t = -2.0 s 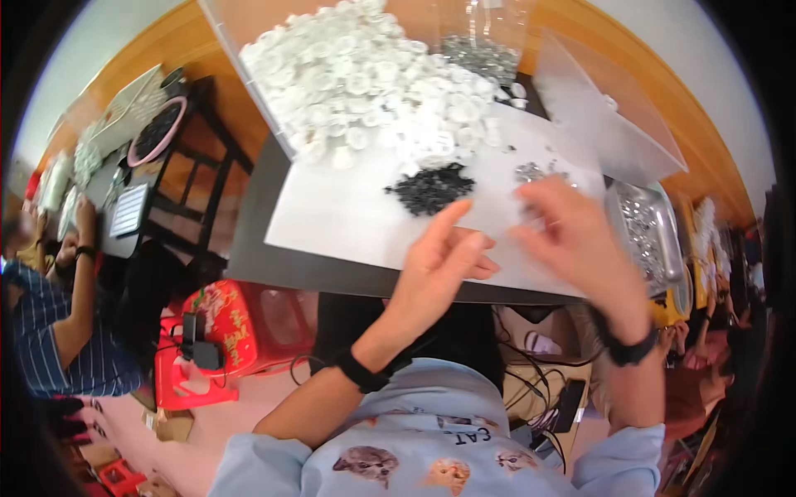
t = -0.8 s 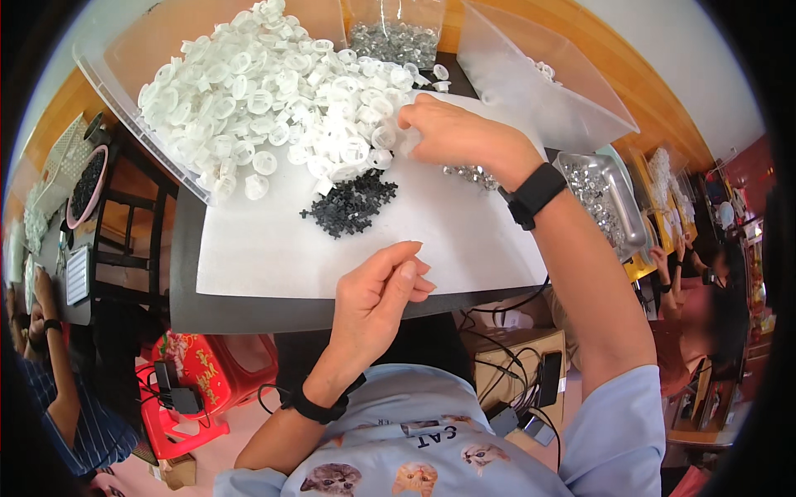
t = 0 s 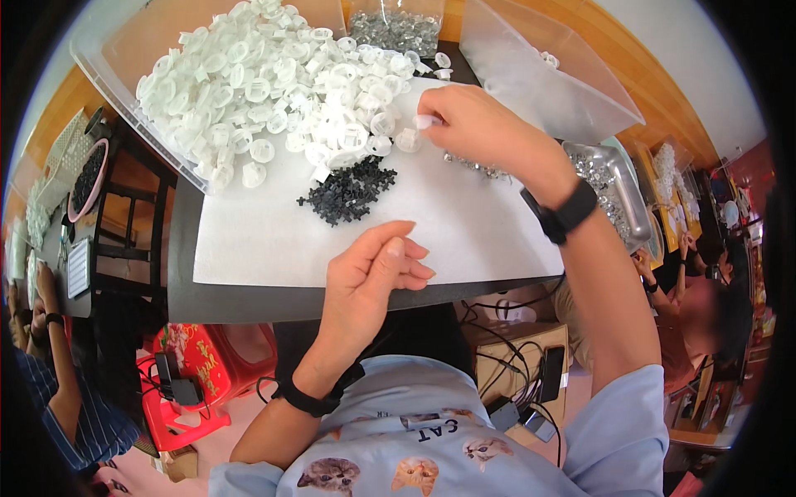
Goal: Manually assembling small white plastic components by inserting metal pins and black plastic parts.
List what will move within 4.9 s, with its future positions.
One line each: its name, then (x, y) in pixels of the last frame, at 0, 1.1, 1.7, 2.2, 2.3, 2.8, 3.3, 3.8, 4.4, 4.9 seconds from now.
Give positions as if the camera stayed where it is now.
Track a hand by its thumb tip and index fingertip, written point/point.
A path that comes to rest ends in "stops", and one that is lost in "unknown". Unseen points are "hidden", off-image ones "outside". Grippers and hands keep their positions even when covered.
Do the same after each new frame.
round white plastic housing: (425, 121) (391, 223) (402, 237) (402, 240) (402, 240) (401, 239) (399, 237) (393, 239) (389, 239) (387, 236)
small metal pin: hidden hidden hidden hidden hidden hidden hidden (419, 215) (394, 240) (391, 238)
left hand: (395, 242)/(413, 225) (373, 232)/(387, 208) (388, 243)/(403, 223) (386, 245)/(402, 228) (387, 245)/(403, 228) (386, 244)/(403, 227) (382, 241)/(401, 223) (372, 234)/(397, 225) stops
right hand: (433, 127)/(433, 119) (404, 220)/(417, 234) (471, 165)/(459, 155) (465, 160)/(441, 145) (467, 163)/(442, 146) (472, 157)/(459, 155) (448, 187)/(451, 186) (436, 217)/(439, 221) (409, 235)/(414, 238) (420, 261)/(412, 246)

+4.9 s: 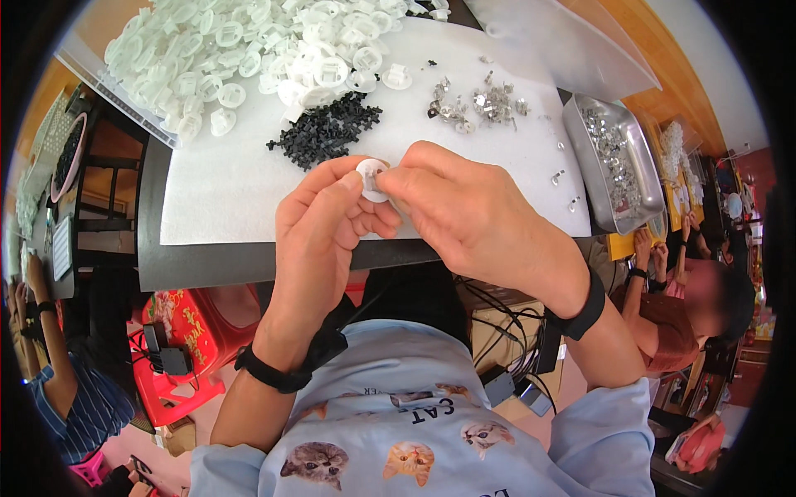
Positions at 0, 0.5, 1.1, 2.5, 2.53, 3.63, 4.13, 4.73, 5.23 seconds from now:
left hand: (348, 174)/(379, 164) (349, 172)/(384, 166) (351, 171)/(381, 162) (365, 193)/(376, 160) (366, 192)/(376, 160) (359, 180)/(380, 153) (358, 179)/(380, 153) (358, 186)/(384, 164) (362, 185)/(387, 173)
right hand: (411, 211)/(401, 191) (407, 203)/(398, 188) (419, 206)/(404, 190) (393, 191)/(388, 192) (392, 190)/(386, 192) (403, 187)/(402, 174) (377, 182)/(392, 179) (378, 189)/(395, 192) (439, 106)/(438, 97)

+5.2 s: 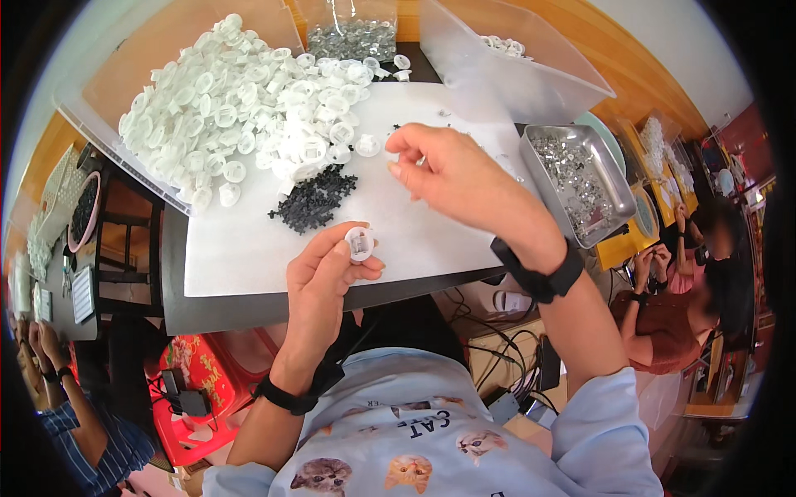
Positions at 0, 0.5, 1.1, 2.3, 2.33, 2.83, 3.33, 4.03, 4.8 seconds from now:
small black plastic part: hidden hidden hidden (359, 190) (359, 191) hidden hidden (342, 228) (336, 233)
left hand: (345, 243)/(365, 229) (346, 243)/(366, 231) (344, 247)/(368, 231) (336, 244)/(361, 228) (336, 244)/(361, 228) (324, 237)/(360, 227) (324, 235)/(361, 229) (316, 219)/(355, 246) (315, 214)/(353, 250)
right hand: (398, 170)/(399, 161) (366, 150)/(353, 140) (381, 160)/(373, 157) (380, 187)/(375, 190) (379, 188)/(375, 191) (376, 195)/(372, 194) (379, 201)/(376, 198) (351, 221)/(364, 228) (348, 223)/(358, 228)

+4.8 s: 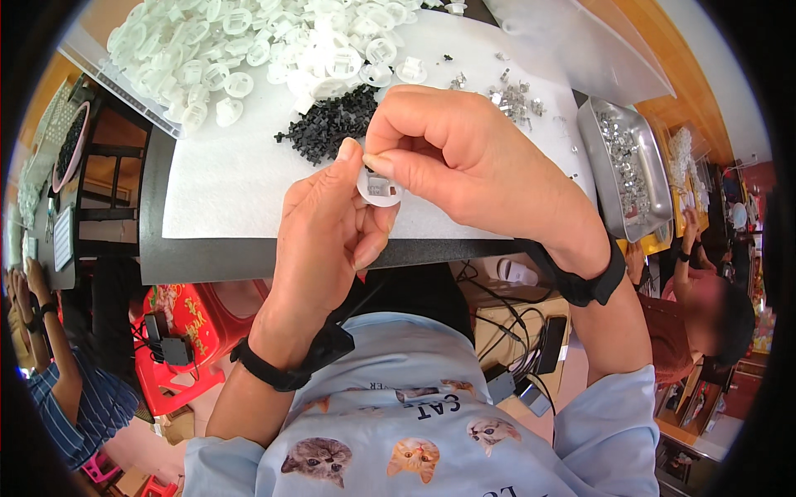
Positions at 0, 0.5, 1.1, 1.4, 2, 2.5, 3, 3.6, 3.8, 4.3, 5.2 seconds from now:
small black plastic part: (369, 168) (371, 163) (366, 165) (368, 173) (373, 177) (388, 172) (378, 169) (374, 169) (375, 172) (380, 174) hidden
left hand: (342, 139)/(386, 193) (344, 141)/(385, 186) (342, 144)/(380, 187) (345, 148)/(380, 196) (350, 147)/(385, 196) (360, 153)/(395, 192) (350, 142)/(386, 190) (352, 141)/(383, 187) (353, 144)/(386, 188) (352, 145)/(395, 188) (361, 151)/(398, 183)
right hand: (389, 156)/(399, 165) (387, 152)/(401, 168) (393, 160)/(395, 158) (397, 173)/(400, 168) (405, 185)/(412, 176) (406, 167)/(413, 170) (399, 163)/(403, 163) (399, 168)/(409, 164) (402, 171)/(412, 167) (404, 171)/(408, 169) (397, 170)/(409, 161)

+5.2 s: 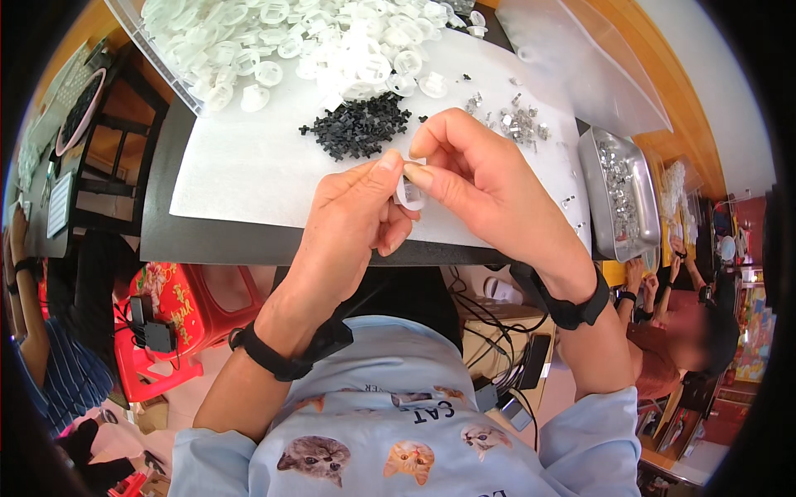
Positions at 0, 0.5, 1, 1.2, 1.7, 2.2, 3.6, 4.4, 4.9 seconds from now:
round white plastic housing: (433, 84) (433, 84) (433, 84) (433, 84) (433, 84) (433, 84) (433, 84) (429, 91) (427, 166)
left hand: (388, 151)/(417, 186) (390, 152)/(420, 184) (393, 168)/(425, 179) (395, 168)/(426, 177) (394, 170)/(424, 182) (389, 160)/(424, 165) (408, 189)/(431, 177) (406, 185)/(419, 154) (416, 165)/(434, 146)
right hand: (420, 173)/(432, 166) (413, 180)/(421, 173) (423, 197)/(430, 192) (421, 199)/(433, 195) (423, 196)/(434, 190) (422, 190)/(429, 183) (542, 32)/(549, 12) (437, 93)/(445, 99) (442, 142)/(451, 166)

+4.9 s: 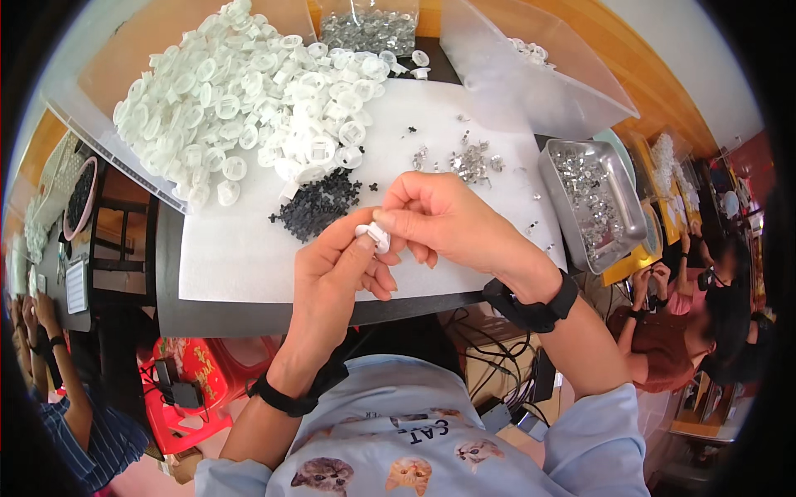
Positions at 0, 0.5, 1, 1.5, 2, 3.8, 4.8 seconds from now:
round white plastic housing: (374, 236) (375, 239) (357, 240) (365, 245) (368, 249) (362, 252) (358, 254)
left hand: (366, 237)/(383, 212) (357, 238)/(382, 223) (342, 247)/(369, 228) (336, 237)/(370, 235) (338, 238)/(374, 241) (333, 242)/(370, 238) (332, 240)/(373, 240)
right hand: (384, 212)/(398, 230) (391, 228)/(402, 248) (423, 197)/(423, 213) (469, 179)/(460, 177) (448, 127)/(446, 127) (461, 168)/(467, 171) (462, 176)/(466, 177)

